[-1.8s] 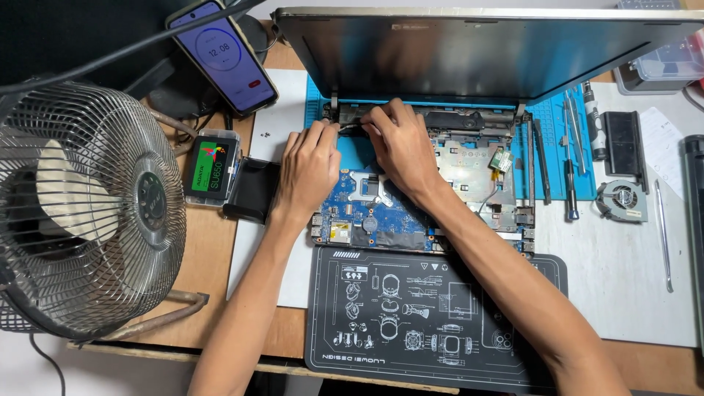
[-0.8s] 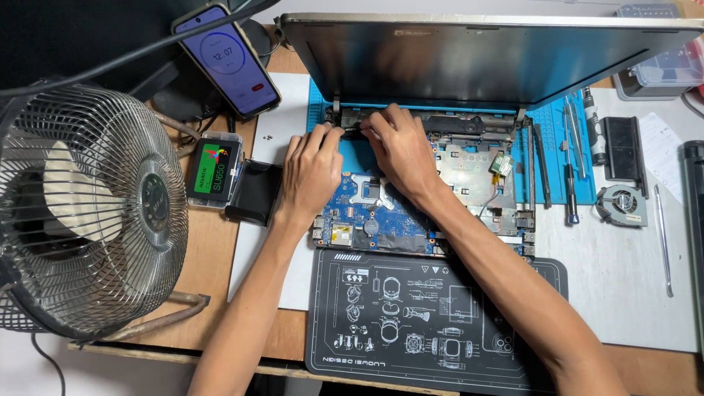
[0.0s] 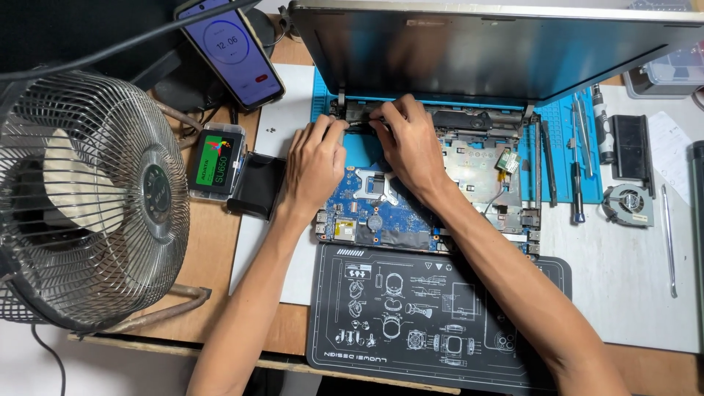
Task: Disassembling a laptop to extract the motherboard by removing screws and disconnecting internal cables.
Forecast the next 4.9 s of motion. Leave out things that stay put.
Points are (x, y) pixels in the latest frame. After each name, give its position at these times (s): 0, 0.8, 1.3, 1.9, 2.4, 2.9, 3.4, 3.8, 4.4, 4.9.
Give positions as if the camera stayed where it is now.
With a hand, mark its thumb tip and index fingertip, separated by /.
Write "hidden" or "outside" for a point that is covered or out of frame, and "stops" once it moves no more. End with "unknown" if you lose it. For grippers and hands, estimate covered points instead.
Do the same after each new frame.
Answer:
right hand: (376, 122)/(376, 118) (374, 127)/(371, 124) (376, 133)/(372, 132) (370, 136)/(368, 132) stops

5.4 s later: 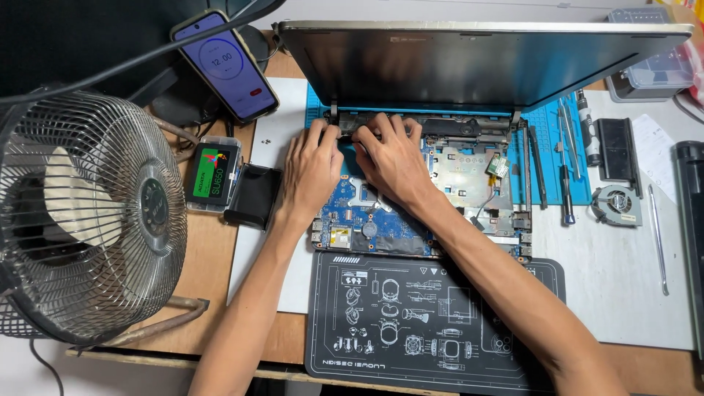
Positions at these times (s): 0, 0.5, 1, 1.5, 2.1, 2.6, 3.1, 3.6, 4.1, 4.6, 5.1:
left hand: (331, 145)/(339, 140) (330, 146)/(338, 140) (330, 146)/(340, 139) (329, 145)/(334, 141) (328, 148)/(337, 140) (325, 150)/(335, 144) (324, 142)/(332, 125) (324, 143)/(336, 134) (322, 142)/(330, 125) (329, 129)/(334, 126) (332, 127)/(335, 127)
right hand: (362, 148)/(362, 144) (362, 148)/(360, 143) (363, 148)/(359, 141) (363, 147)/(362, 140) (365, 143)/(365, 138) (366, 143)/(367, 138) (381, 133)/(376, 126) (381, 132)/(376, 127) (379, 133)/(376, 127) stops

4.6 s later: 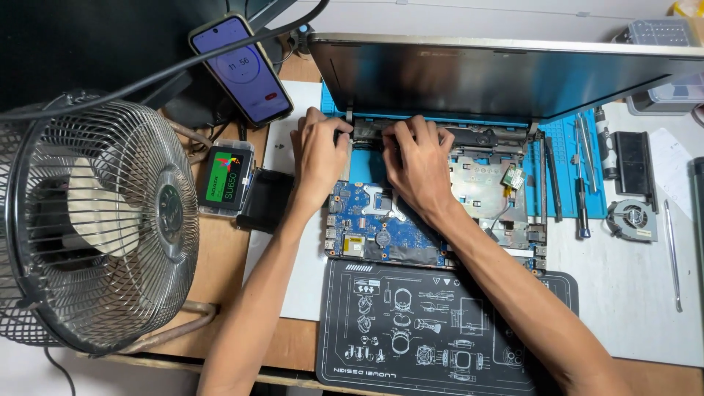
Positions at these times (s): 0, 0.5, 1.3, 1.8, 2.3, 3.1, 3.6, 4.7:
black display cable: (367, 143) (368, 143) (374, 144) (388, 156) (397, 151) stops
left hand: (342, 135)/(347, 132) (345, 133)/(348, 133) (350, 142)/(353, 140) (378, 155)/(390, 143) (382, 158)/(393, 149) (381, 163)/(392, 150) (380, 163)/(390, 150) (379, 161)/(386, 150)
right hand: (390, 145)/(388, 138) (390, 145)/(389, 138) (393, 141)/(394, 138) (447, 141)/(445, 137) (411, 165)/(408, 156) stops

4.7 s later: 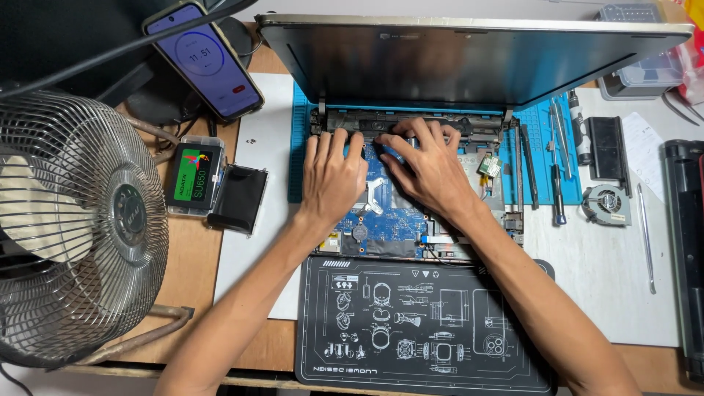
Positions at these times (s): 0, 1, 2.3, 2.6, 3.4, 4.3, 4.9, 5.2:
left hand: (352, 153)/(359, 141) (356, 152)/(361, 143) (352, 145)/(362, 136) (354, 148)/(361, 140) (359, 151)/(364, 141) (359, 145)/(363, 138) (363, 140)/(362, 136) (360, 139)/(360, 135)
right hand: (386, 157)/(382, 144) (386, 159)/(383, 142) (390, 158)/(382, 144) (389, 158)/(380, 143) (387, 159)/(383, 141) (387, 158)/(384, 143) (383, 153)/(384, 141) (379, 144)/(384, 137)

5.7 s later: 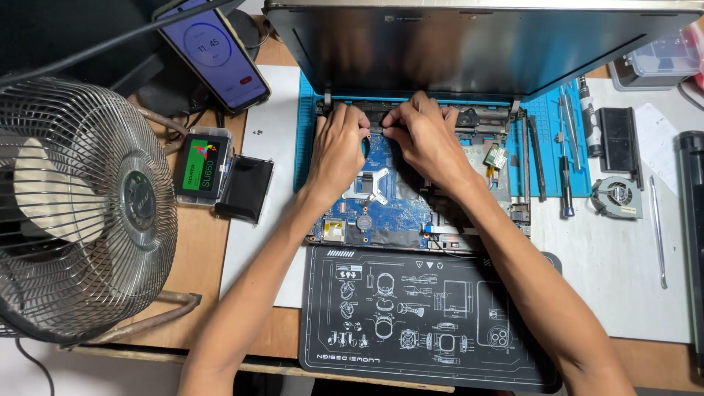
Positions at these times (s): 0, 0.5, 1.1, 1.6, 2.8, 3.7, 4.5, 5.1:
left hand: (365, 130)/(364, 128) (366, 130)/(364, 129) (363, 132)/(368, 130) (366, 131)/(367, 129) (370, 130)/(367, 128) (370, 129)/(367, 128) (370, 130)/(366, 129) (345, 137)/(357, 139)

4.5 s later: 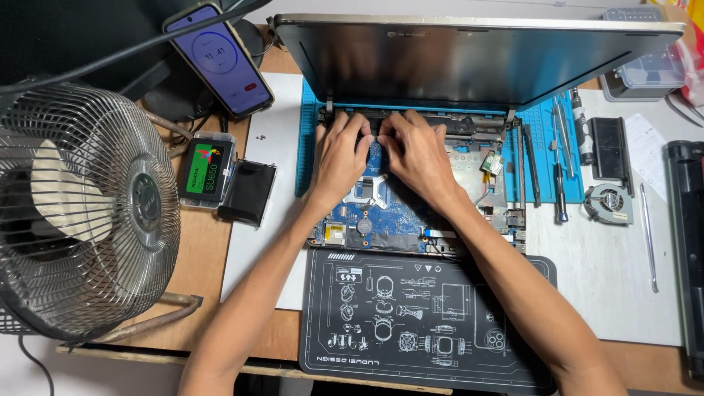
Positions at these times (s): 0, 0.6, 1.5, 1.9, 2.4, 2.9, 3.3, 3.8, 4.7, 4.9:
small green and white wireless card with wires: (493, 165) (493, 165) (493, 165) (493, 165) (493, 165) (493, 165) (490, 161) (486, 161) (466, 141) (428, 167)
left hand: (371, 137)/(367, 136) (346, 143)/(357, 145) (324, 150)/(330, 149) (338, 163)/(337, 163) (340, 166)/(341, 170) (344, 171)/(343, 170) (345, 172)/(345, 171) (346, 173)/(346, 171) (349, 174)/(351, 170) (360, 181)/(365, 169)
right hand: (381, 141)/(384, 137) (386, 137)/(386, 137) (396, 147)/(393, 144) (485, 149)/(489, 143) (481, 159)/(498, 150) (480, 164)/(496, 154) (470, 166)/(490, 154) (469, 168)/(480, 155) (474, 169)/(466, 155) (445, 183)/(439, 179)

